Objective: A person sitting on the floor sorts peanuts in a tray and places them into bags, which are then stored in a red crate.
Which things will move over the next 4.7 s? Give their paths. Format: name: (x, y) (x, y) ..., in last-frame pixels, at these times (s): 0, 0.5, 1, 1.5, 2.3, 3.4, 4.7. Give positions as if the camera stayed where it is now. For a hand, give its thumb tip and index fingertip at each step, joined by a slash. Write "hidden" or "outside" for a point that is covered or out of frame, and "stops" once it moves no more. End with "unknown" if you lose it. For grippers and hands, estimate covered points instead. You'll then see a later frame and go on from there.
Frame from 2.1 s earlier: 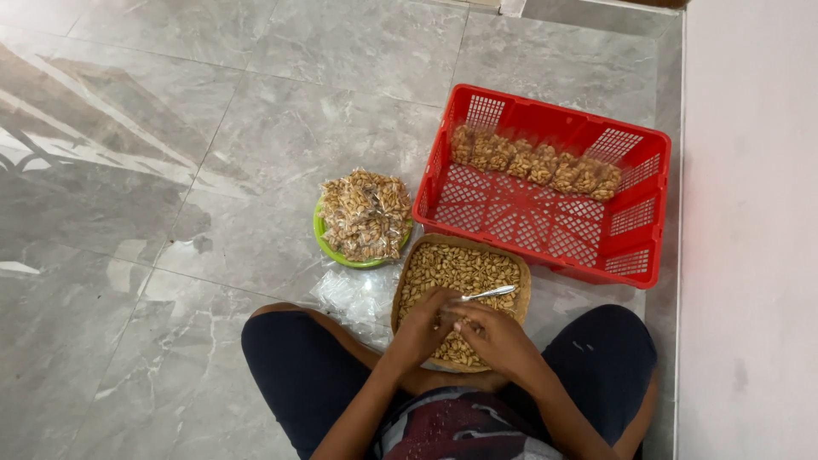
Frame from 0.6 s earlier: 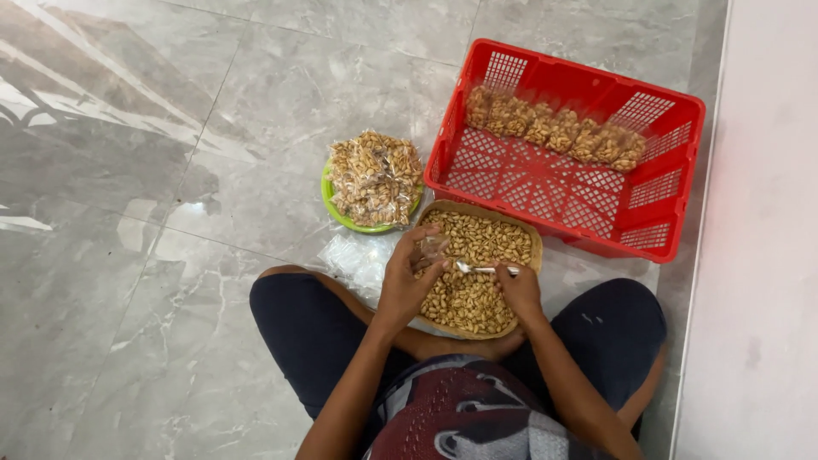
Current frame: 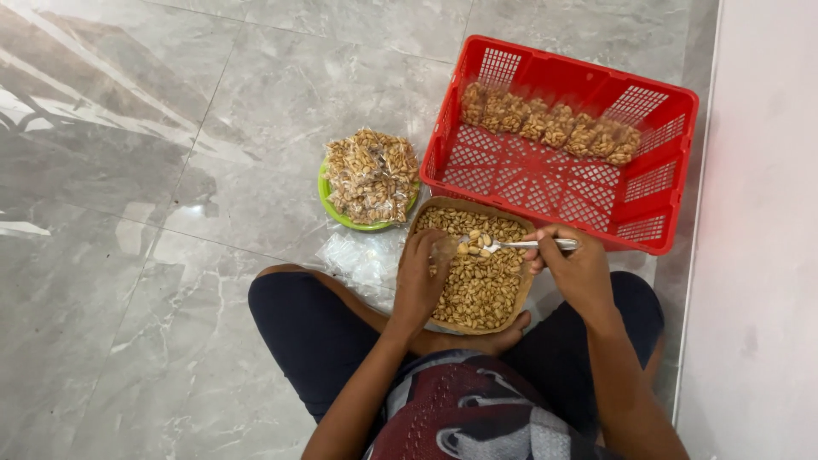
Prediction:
metal spoon: (518, 244) (492, 239) (496, 250) (492, 247) (493, 276) (546, 239) (532, 242)
small clear plastic bag: (442, 250) (460, 253) (463, 257) (457, 255) (447, 264) (467, 260) (462, 249)
left hand: (448, 257)/(445, 231) (467, 265)/(460, 237) (473, 267)/(462, 241) (465, 265)/(459, 242) (460, 259)/(457, 255) (477, 270)/(476, 247) (457, 250)/(463, 236)
right hand: (539, 236)/(527, 237) (502, 250)/(496, 239) (502, 270)/(499, 261) (516, 269)/(507, 258) (513, 269)/(498, 272) (598, 235)/(567, 236) (560, 245)/(551, 249)

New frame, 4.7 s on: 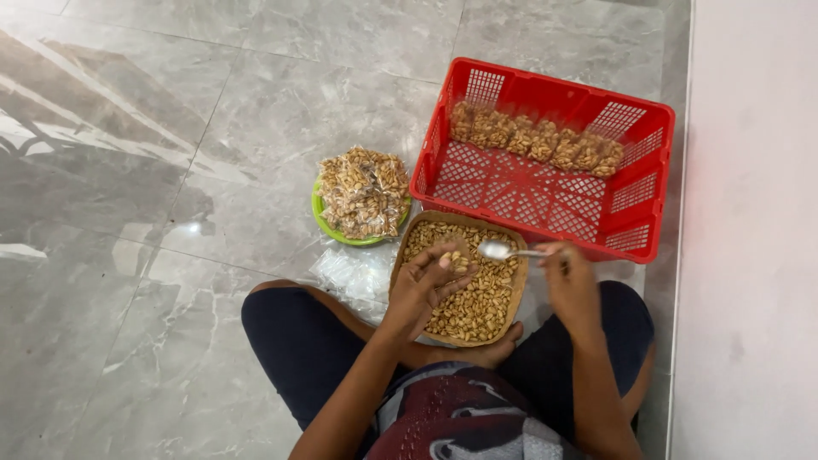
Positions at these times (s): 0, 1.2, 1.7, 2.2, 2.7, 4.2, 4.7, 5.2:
metal spoon: (524, 253) (480, 288) (488, 288) (461, 284) (491, 267) (478, 279) stops
small clear plastic bag: (455, 261) (469, 273) (458, 259) (444, 253) (442, 254) (472, 290) (469, 293) (464, 298)
left hand: (449, 261)/(456, 248) (463, 258)/(462, 264) (458, 267)/(454, 249) (444, 263)/(441, 242) (442, 264)/(438, 241) (475, 292)/(475, 287) (467, 286)/(467, 290) (427, 290)/(424, 257)
right hand: (551, 256)/(542, 260) (481, 260)/(475, 253) (512, 293)/(517, 288) (473, 282)/(463, 280) (521, 268)/(507, 265) (477, 288)/(476, 281) (475, 287)/(471, 286) (482, 292)/(479, 291)

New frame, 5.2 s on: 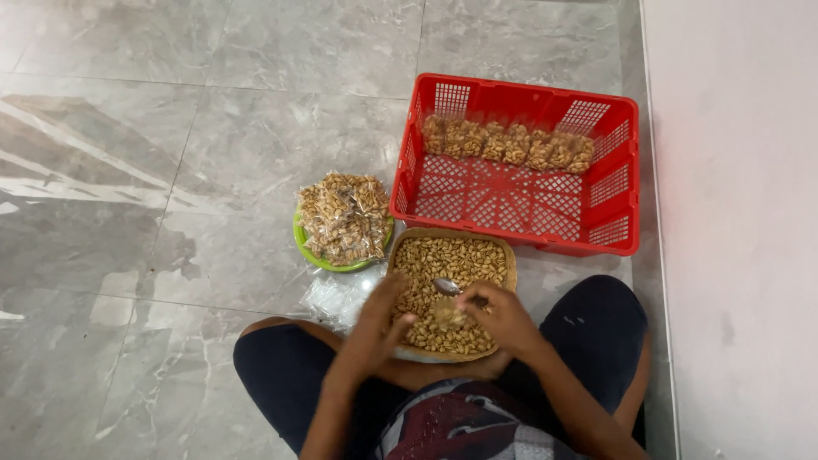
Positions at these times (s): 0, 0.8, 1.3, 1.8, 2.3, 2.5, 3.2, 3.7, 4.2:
small clear plastic bag: (449, 313) (559, 173) (568, 162) stops
small clear plastic bag: hidden hidden hidden hidden hidden (331, 297) (422, 290) (429, 302) (433, 304)
left hand: (410, 313)/(402, 279) (287, 316)/(277, 317) (289, 316)/(278, 318) (306, 315)/(293, 307) (349, 316)/(349, 305) (343, 314)/(348, 309) (420, 304)/(414, 287) (432, 307)/(428, 303) (430, 310)/(425, 303)
right hand: (465, 305)/(462, 304) (569, 171)/(571, 167) (563, 167)/(565, 160) (563, 181)/(566, 162) (505, 306)/(491, 289) (489, 305)/(474, 290) (436, 292)/(430, 287) (441, 311)/(442, 292) (442, 309)/(442, 295)

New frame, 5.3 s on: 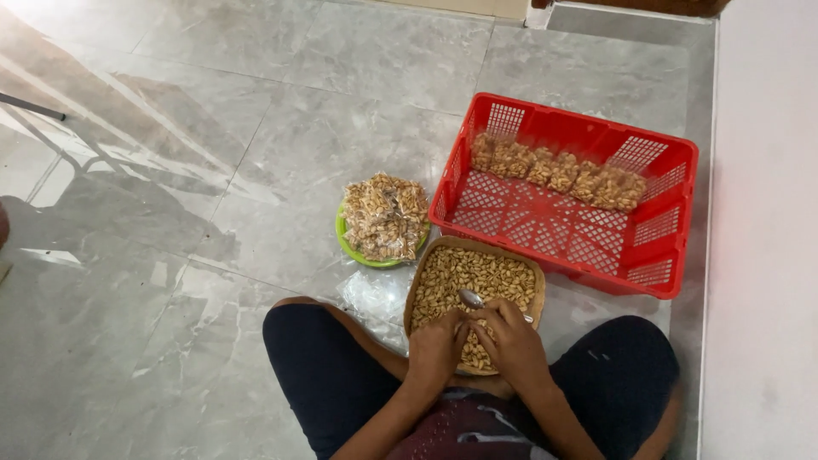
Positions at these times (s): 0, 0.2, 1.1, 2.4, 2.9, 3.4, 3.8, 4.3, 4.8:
metal spoon: (495, 308) (495, 308) (495, 308) (498, 318) (501, 312) (504, 308) (527, 290) (500, 297) (506, 299)
small clear plastic bag: (468, 321) (471, 321) (469, 338) (430, 306) (434, 306) (438, 305) (453, 299) (469, 302) (475, 306)
left hand: (465, 328)/(461, 321) (467, 333)/(466, 318) (472, 345)/(484, 309) (445, 316)/(433, 293) (449, 317)/(438, 292) (453, 318)/(444, 291) (458, 308)/(453, 282) (475, 315)/(470, 289) (482, 313)/(477, 288)
right hand: (476, 329)/(476, 316) (479, 332)/(477, 321) (469, 358)/(463, 337) (524, 330)/(524, 326) (507, 297)/(506, 303) (526, 299)/(516, 301) (565, 277)/(549, 280) (511, 302)/(502, 294) (516, 321)/(511, 308)

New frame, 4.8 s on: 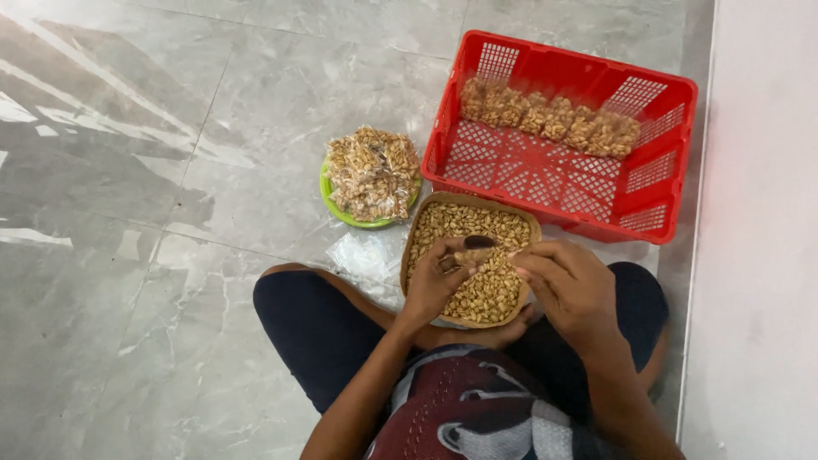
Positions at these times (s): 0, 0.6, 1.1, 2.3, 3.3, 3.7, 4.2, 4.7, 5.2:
metal spoon: (504, 248) (500, 249) (529, 223) (537, 232) (523, 220) (474, 263) (501, 254) (520, 244) (534, 226)
small clear plastic bag: (469, 258) (467, 256) (453, 258) (456, 262) (450, 246) (432, 241) (441, 238) (444, 243) (453, 246)
left hand: (476, 265)/(470, 240) (476, 265)/(471, 243) (465, 260)/(467, 245) (470, 269)/(465, 250) (468, 256)/(459, 233) (438, 240)/(439, 236) (447, 252)/(439, 230) (453, 254)/(449, 226) (461, 257)/(462, 229)
right hand: (515, 271)/(509, 258) (516, 277)/(505, 261) (562, 236)/(545, 230) (579, 236)/(560, 233) (560, 237)/(541, 231) (491, 256)/(485, 257) (530, 246)/(517, 248) (552, 238)/(540, 238) (574, 227)/(556, 225)

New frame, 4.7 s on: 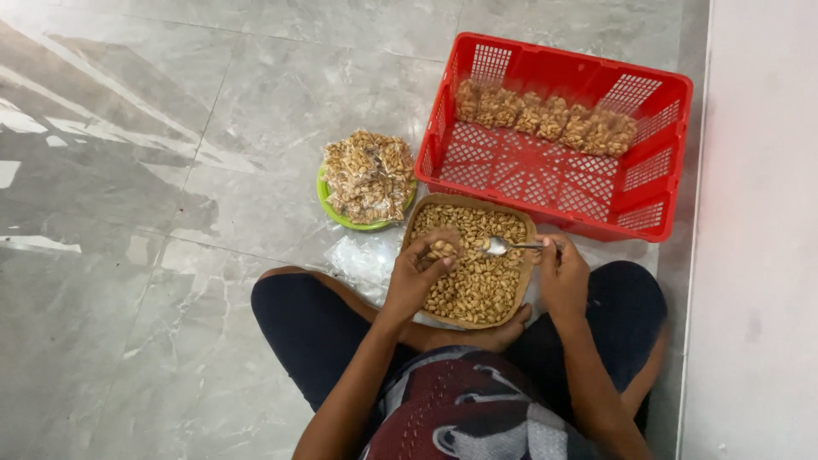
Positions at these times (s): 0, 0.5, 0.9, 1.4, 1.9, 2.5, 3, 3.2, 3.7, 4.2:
metal spoon: (519, 247) (530, 228) (540, 230) (524, 235) (511, 268) hidden hidden hidden hidden hidden
small clear plastic bag: (442, 247) (452, 250) (450, 253) (450, 253) (449, 260) (468, 283) (494, 287) (495, 287) (473, 284) (472, 280)
left hand: (451, 257)/(448, 229) (460, 260)/(461, 233) (457, 262)/(458, 237) (464, 259)/(464, 239) (466, 261)/(467, 246) (474, 286)/(474, 275) (491, 287)/(494, 280) (491, 285)/(493, 284) (466, 278)/(468, 277) (467, 280)/(467, 275)
right hand: (551, 241)/(539, 241) (570, 230)/(553, 227) (588, 227)/(568, 226) (571, 244)/(553, 237) (533, 264)/(530, 261) (476, 290)/(476, 282) (500, 287)/(500, 284) (502, 290)/(501, 284) (482, 284)/(484, 281) (479, 286)/(482, 283)

